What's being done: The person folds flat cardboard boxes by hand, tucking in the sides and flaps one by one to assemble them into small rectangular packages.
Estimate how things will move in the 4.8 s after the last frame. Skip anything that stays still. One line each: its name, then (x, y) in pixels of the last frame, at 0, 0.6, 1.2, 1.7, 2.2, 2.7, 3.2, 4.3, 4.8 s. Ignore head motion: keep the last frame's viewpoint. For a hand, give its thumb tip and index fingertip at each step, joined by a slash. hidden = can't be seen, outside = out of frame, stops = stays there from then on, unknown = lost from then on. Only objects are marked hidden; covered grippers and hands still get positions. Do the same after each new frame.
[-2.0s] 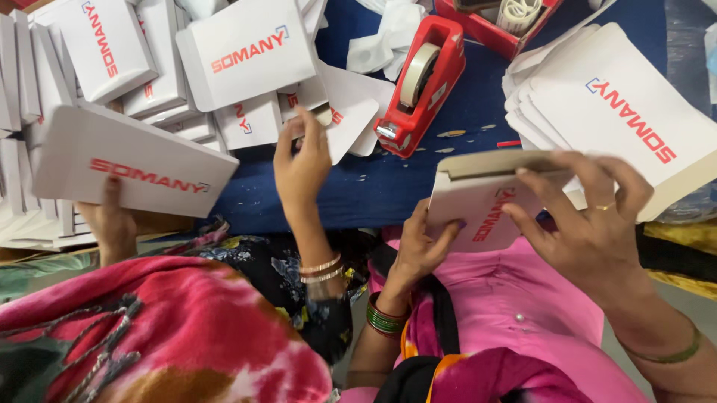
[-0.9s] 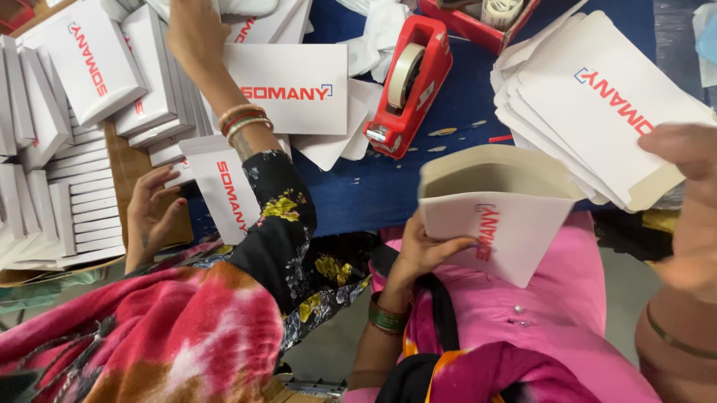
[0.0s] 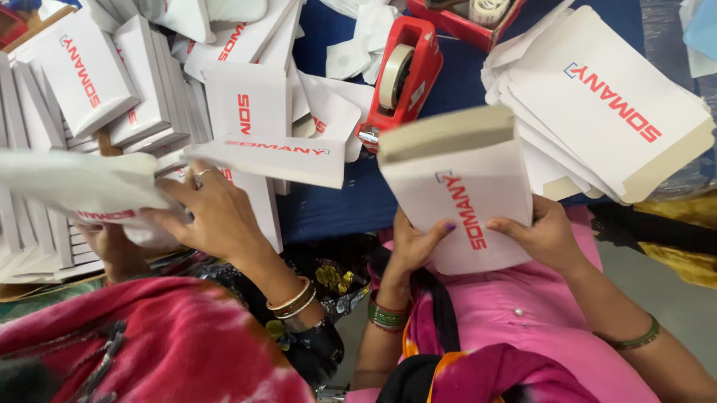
white SOMANY cardboard box: (459, 196) (459, 210) (480, 198) (469, 164) (472, 187) (486, 176) (479, 185) (479, 208) (458, 218)
left hand: (447, 229)/(433, 198) (436, 221)/(432, 203) (426, 196)/(415, 177) (416, 173)/(416, 165) (427, 188)/(427, 181) (436, 174)/(430, 153) (433, 178)/(434, 164) (445, 190)/(435, 185) (429, 226)/(408, 219)
right hand: (497, 220)/(502, 205) (496, 251)/(499, 210) (534, 182)/(551, 154) (525, 147)/(529, 136) (550, 161)/(538, 154) (537, 156)/(543, 127) (533, 160)/(526, 142) (524, 195)/(522, 170) (521, 218)/(513, 192)

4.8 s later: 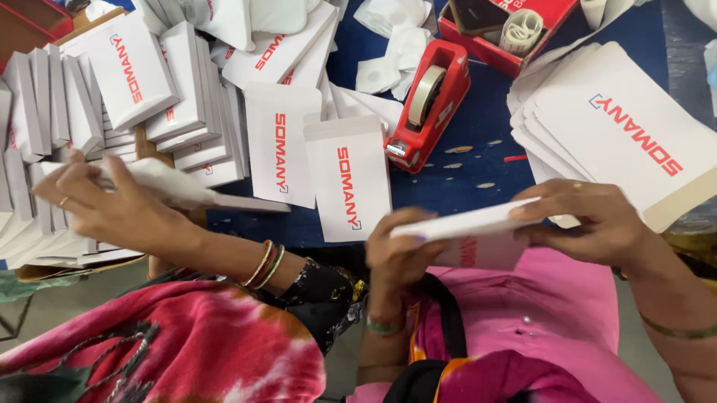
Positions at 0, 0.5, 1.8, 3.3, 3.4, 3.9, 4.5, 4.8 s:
white SOMANY cardboard box: (473, 235) (417, 291) (436, 274) (481, 234) (484, 235) (479, 238) (460, 234) (455, 230)
left hand: (443, 241)/(424, 233) (406, 310)/(383, 329) (426, 293)/(398, 310) (476, 275)/(466, 285) (478, 277)/(468, 287) (464, 276)/(454, 251) (439, 274)/(448, 241) (431, 267)/(436, 219)
right hand: (534, 240)/(529, 214) (414, 167)/(430, 141) (465, 166)/(460, 173) (516, 264)/(510, 249) (513, 263)/(508, 241) (488, 254)/(524, 158) (460, 248)/(491, 148) (461, 242)/(498, 149)

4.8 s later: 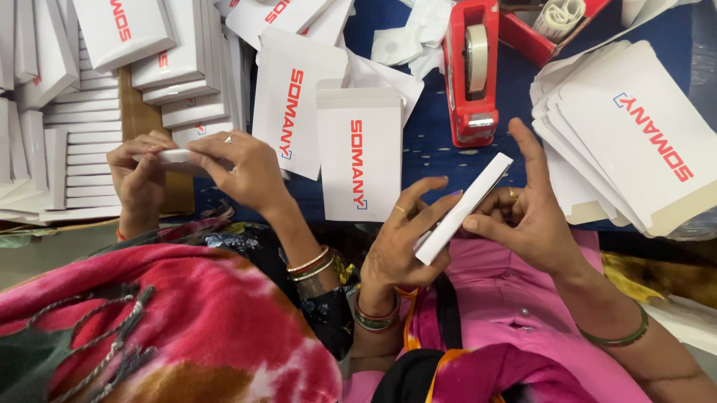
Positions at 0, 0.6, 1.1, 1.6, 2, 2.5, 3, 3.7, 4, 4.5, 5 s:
white SOMANY cardboard box: (464, 209) (484, 148) (387, 52) stops
white SOMANY cardboard box: (648, 135) (648, 135) (648, 135) (648, 135) (605, 165) (565, 201) (565, 225) (564, 259) (524, 224) (541, 242) (544, 245)
left hand: (441, 244)/(456, 192) (391, 229)/(357, 205) (432, 248)/(420, 235) (460, 211)/(453, 194) (485, 214)/(480, 182) (479, 232)/(493, 212) (458, 275)/(511, 210) (469, 296)/(557, 254) (448, 270)/(525, 220) (456, 284)/(528, 229) (482, 296)/(540, 212)
right hand: (473, 221)/(521, 129) (508, 153)/(513, 123) (502, 139)/(516, 110) (609, 213)/(619, 179) (625, 242)/(629, 222) (579, 206)/(631, 173) (554, 258)/(529, 231) (580, 248)/(545, 226) (578, 232)/(614, 133) (542, 262)/(541, 214) (544, 275)/(559, 258)

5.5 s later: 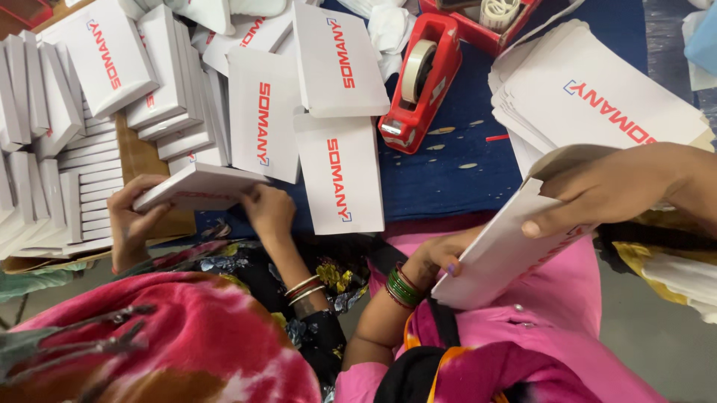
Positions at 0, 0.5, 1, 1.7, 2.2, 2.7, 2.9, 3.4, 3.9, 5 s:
white SOMANY cardboard box: (515, 235) (504, 217) (524, 195) (498, 203) (473, 200) (517, 178) (474, 199) (487, 223) (503, 228) (513, 241)
left hand: (455, 288)/(515, 219) (459, 267)/(501, 204) (484, 242)/(462, 172) (471, 228)/(467, 213) (462, 222)/(455, 207) (463, 236)/(457, 202) (440, 206)/(436, 184) (451, 219)/(439, 196) (458, 217)/(459, 207) (485, 229)/(481, 215)
right hand: (531, 232)/(566, 227) (593, 184)/(558, 126) (584, 197)/(540, 149) (563, 213)/(525, 162) (503, 230)/(501, 197) (521, 209)/(529, 184) (500, 232)/(514, 197) (533, 219)/(549, 191) (567, 210)/(562, 207) (571, 238)/(571, 221)

